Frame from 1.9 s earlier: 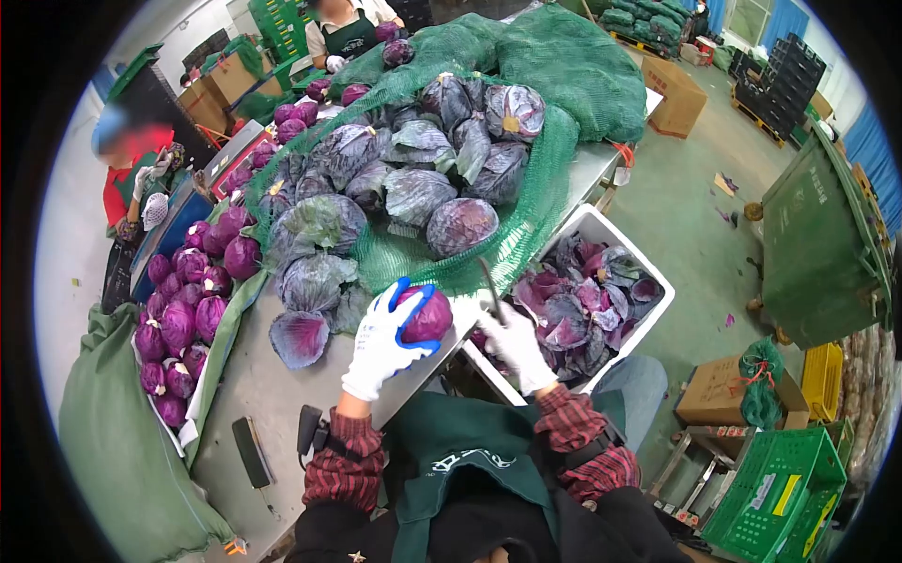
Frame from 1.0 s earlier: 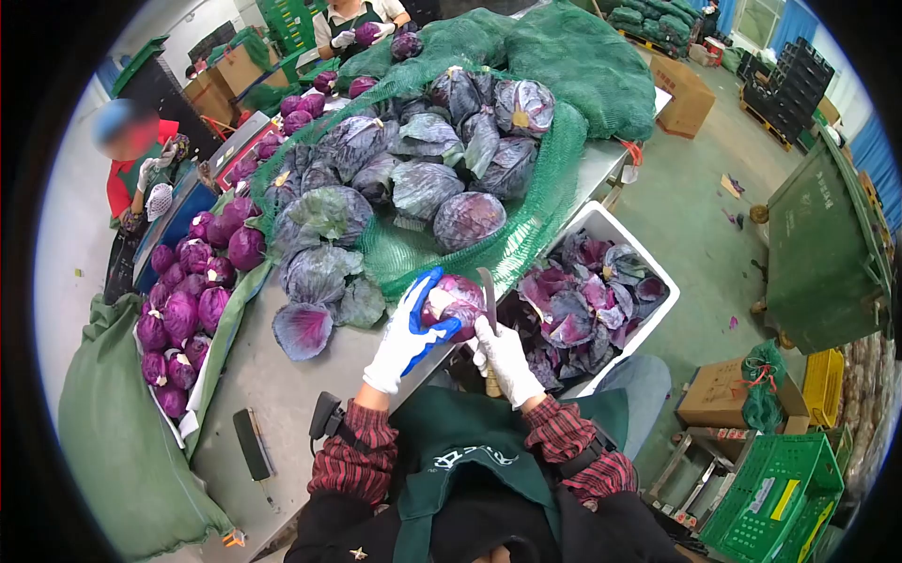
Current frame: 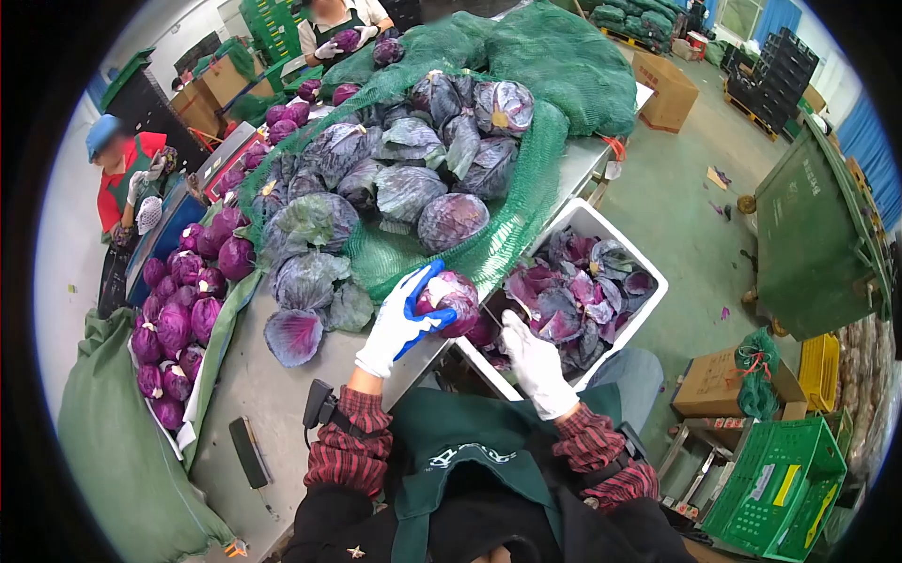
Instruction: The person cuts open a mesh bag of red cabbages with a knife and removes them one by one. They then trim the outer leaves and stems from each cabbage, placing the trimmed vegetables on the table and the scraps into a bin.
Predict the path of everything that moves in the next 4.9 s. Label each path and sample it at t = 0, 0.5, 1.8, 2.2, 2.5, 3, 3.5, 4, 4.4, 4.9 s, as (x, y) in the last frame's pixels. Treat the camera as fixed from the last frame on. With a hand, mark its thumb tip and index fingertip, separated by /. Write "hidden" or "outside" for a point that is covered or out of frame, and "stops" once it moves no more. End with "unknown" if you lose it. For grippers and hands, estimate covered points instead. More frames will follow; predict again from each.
knife with a curved blade: (492, 318) (471, 294) (496, 286) (475, 291) (485, 282) (488, 282) (498, 282) (496, 276) (485, 278) (500, 276)
red cabbage: (445, 304) (448, 307) (443, 320) (442, 312) (438, 310) (434, 311) (433, 319) (417, 307) (418, 310) (435, 314)
left hand: (451, 317)/(435, 265) (466, 324)/(437, 278) (458, 347)/(433, 296) (454, 334)/(426, 285) (450, 332)/(416, 287) (444, 332)/(411, 287) (449, 337)/(422, 282) (412, 335)/(404, 276) (416, 311)/(389, 276) (387, 294)/(419, 265)
right hand: (503, 339)/(507, 317) (475, 302)/(487, 291) (499, 295)/(500, 294) (473, 316)/(485, 283) (487, 303)/(484, 284) (489, 302)/(484, 287) (479, 296)/(484, 296) (468, 300)/(494, 266) (469, 278)/(469, 288) (473, 300)/(479, 282)

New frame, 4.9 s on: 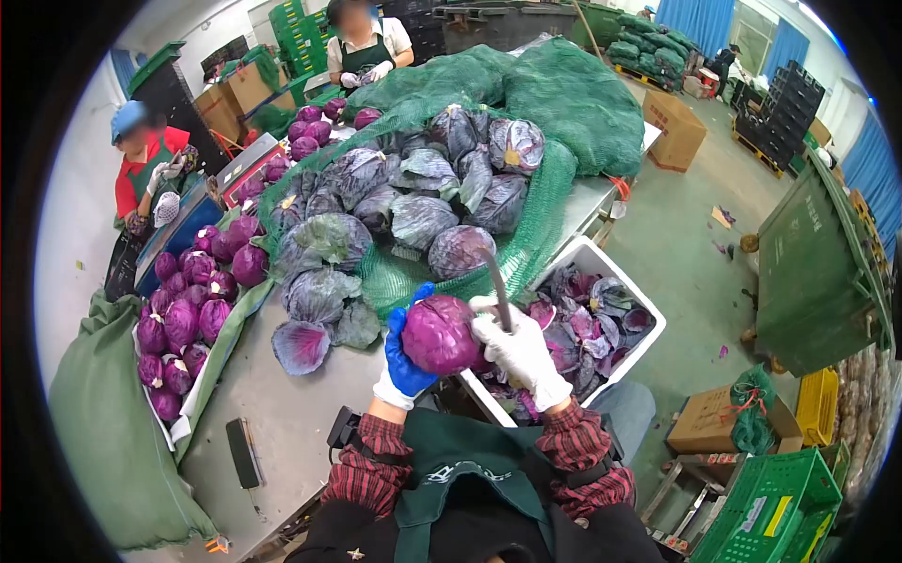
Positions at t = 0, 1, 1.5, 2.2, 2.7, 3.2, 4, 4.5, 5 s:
knife with a curved blade: (503, 305) (498, 321) (491, 324) (457, 319) (367, 278) (494, 267) (525, 300) (544, 336) (506, 321)
red cabbage: (441, 335) (443, 356) (445, 347) (417, 340) (288, 292) (205, 238) stops
red cabbage: (461, 253) (461, 253) (461, 253) (461, 253) (461, 253) (461, 253) (461, 253) (459, 253) (464, 312)
left hand: (397, 314)/(428, 290) (416, 325)/(446, 297) (407, 313)/(448, 294) (358, 311)/(392, 293) (226, 291)/(245, 271) (245, 254)/(256, 241) (439, 255)/(424, 224) (453, 249)/(441, 221) (469, 325)/(460, 282)
right hand: (476, 326)/(483, 310) (492, 339)/(493, 334) (465, 349)/(479, 318) (443, 348)/(437, 327) (354, 308)/(356, 315) (475, 281)/(473, 288) (516, 303)/(527, 315) (536, 352)/(547, 351) (502, 332)/(515, 322)

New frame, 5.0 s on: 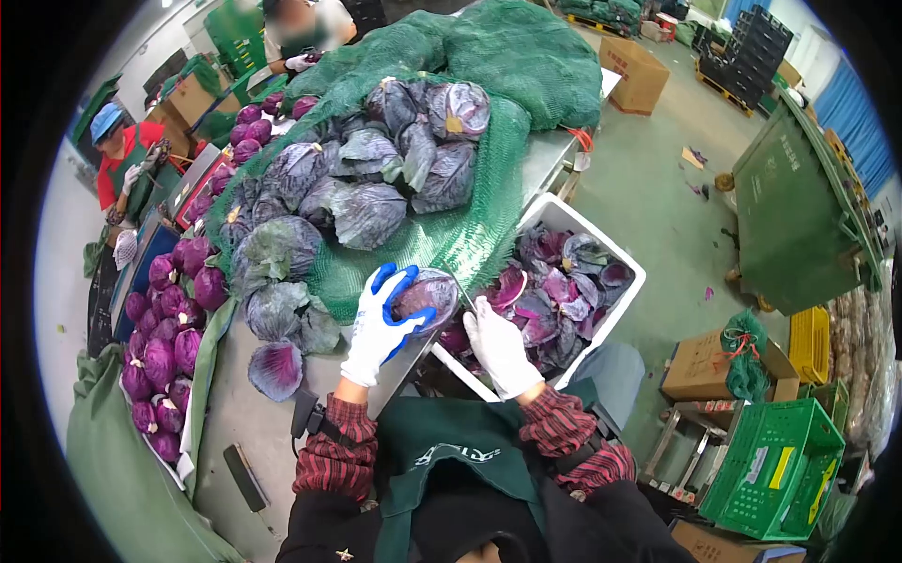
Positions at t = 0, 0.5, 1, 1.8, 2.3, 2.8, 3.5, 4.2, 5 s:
knife with a curved blade: (469, 304) (465, 303) (449, 304) (440, 308) (466, 312) (480, 265) (440, 323) (427, 290) (459, 297)
red cabbage: (423, 301) (428, 299) (403, 315) (409, 297) (410, 291) (418, 301) (406, 299) (404, 299) (398, 308)
left hand: (429, 317)/(411, 273) (436, 306)/(417, 267) (407, 338)/(377, 296) (393, 281)/(382, 255) (397, 279)/(381, 251) (416, 307)/(393, 270) (382, 277)/(378, 257) (399, 283)/(391, 262) (382, 306)/(367, 277)
right hand: (466, 317)/(479, 303) (455, 322)/(470, 315) (439, 325)/(447, 318) (453, 326)/(462, 290) (468, 333)/(478, 301) (468, 273)/(469, 285) (454, 339)/(456, 321) (429, 300)/(443, 280) (456, 303)/(468, 283)

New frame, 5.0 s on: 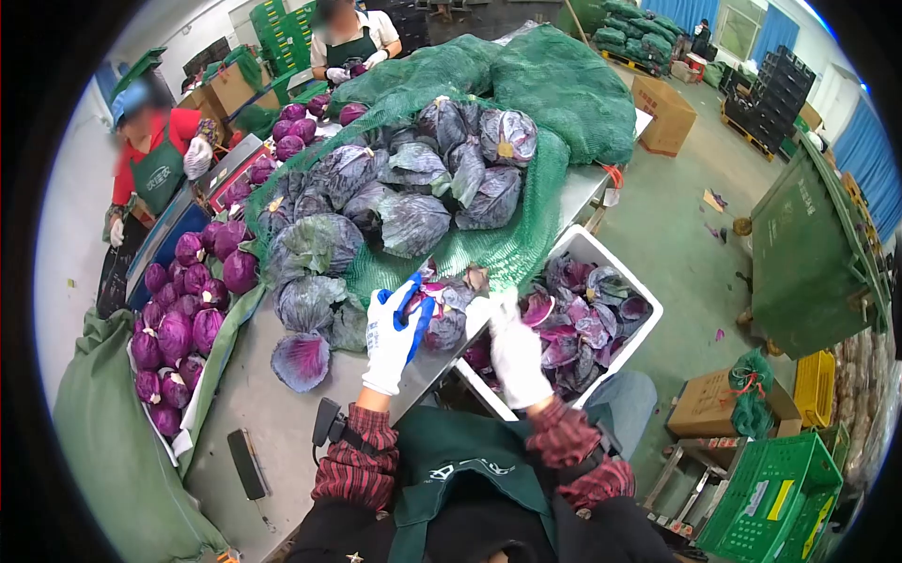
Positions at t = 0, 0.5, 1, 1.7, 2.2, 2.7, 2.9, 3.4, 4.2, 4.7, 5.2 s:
knife with a curved blade: (498, 310) (498, 282) (465, 292) (519, 311) (459, 322) (483, 331) (453, 306) (502, 287) (521, 293) (466, 291) (522, 285)
left hand: (425, 308)/(414, 280) (438, 311)/(420, 286) (456, 322)/(432, 293) (410, 294)/(398, 278) (409, 278)/(414, 264) (417, 283)/(419, 265) (427, 296)/(424, 274) (424, 303)/(417, 285) (412, 314)/(403, 291) (427, 308)/(418, 286) (406, 320)/(403, 296)
right hand: (495, 314)/(506, 298) (501, 296)/(506, 295) (464, 310)/(476, 296) (500, 311)/(514, 291) (463, 339)/(470, 332) (480, 352)/(493, 327) (451, 315)/(474, 294) (498, 297)/(494, 305) (506, 300)/(523, 284) (465, 296)/(471, 302) (509, 299)/(516, 303)

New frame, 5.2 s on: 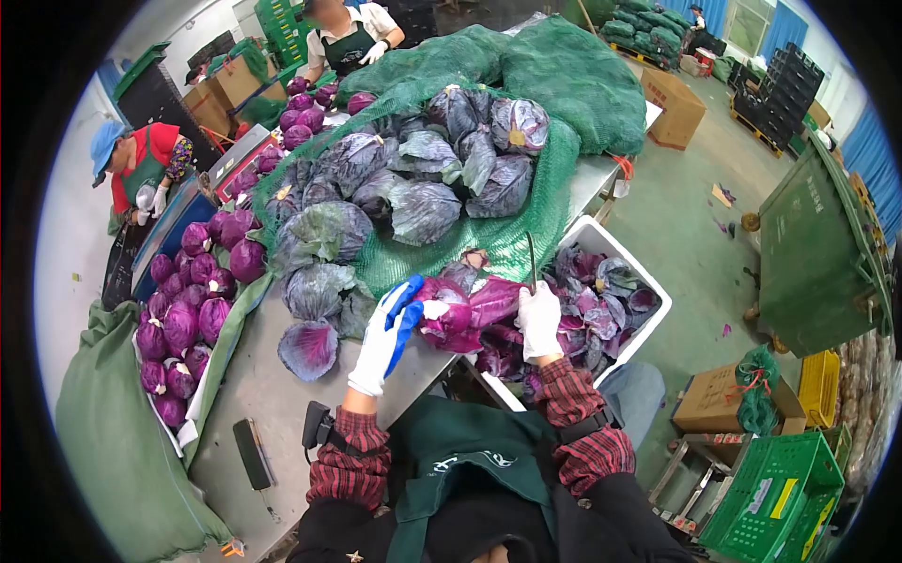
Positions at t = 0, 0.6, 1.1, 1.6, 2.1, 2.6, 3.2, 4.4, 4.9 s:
knife with a curved blade: (533, 274) (574, 286) (528, 283) (534, 283) (549, 291) (473, 292) (491, 280) (494, 304) (505, 294)
red cabbage: (440, 312) (466, 299) (469, 288) (469, 313) (457, 311) (430, 315) (431, 303) (457, 307) (443, 302)
left hand: (416, 307)/(414, 283) (461, 294)/(443, 269) (451, 301)/(451, 258) (471, 323)/(451, 273) (445, 316)/(433, 276) (390, 311)/(432, 294) (409, 307)/(405, 276) (450, 302)/(437, 271) (434, 301)/(421, 269)
right hand: (520, 288)/(526, 292) (548, 292)/(564, 291) (508, 285)/(506, 288) (508, 295)/(512, 303) (542, 306)/(543, 302) (446, 310)/(459, 285) (455, 303)/(473, 287) (487, 308)/(490, 289) (483, 312)/(502, 288)

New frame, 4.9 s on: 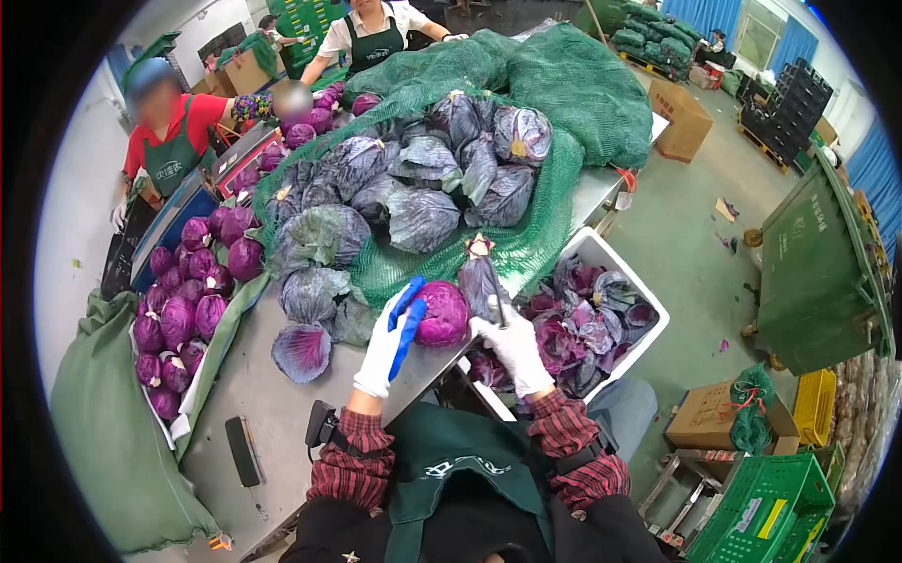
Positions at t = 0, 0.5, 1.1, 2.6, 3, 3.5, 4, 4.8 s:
knife with a curved blade: (499, 307) (472, 312) (463, 319) hidden (598, 330) (570, 355) (558, 359) hidden
red cabbage: (435, 314) (428, 309) (424, 312) (179, 251) (164, 274) stops
leafy red cabbage: (314, 294) (314, 294) (314, 294) (314, 294) (314, 294) (302, 288) (292, 271) (439, 320)
left hand: (426, 313)/(415, 279) (426, 310)/(411, 275) (421, 310)/(408, 279) (167, 268)/(175, 251) (289, 280)/(278, 259) (284, 288)/(272, 267) (259, 262)/(254, 244) (424, 319)/(425, 288)
right hand: (476, 324)/(497, 301) (454, 328)/(463, 327) (453, 324)/(459, 324) (616, 341)/(619, 350) (587, 350)/(589, 350) (560, 377)/(560, 372) (546, 379)/(547, 380) (445, 305)/(448, 293)

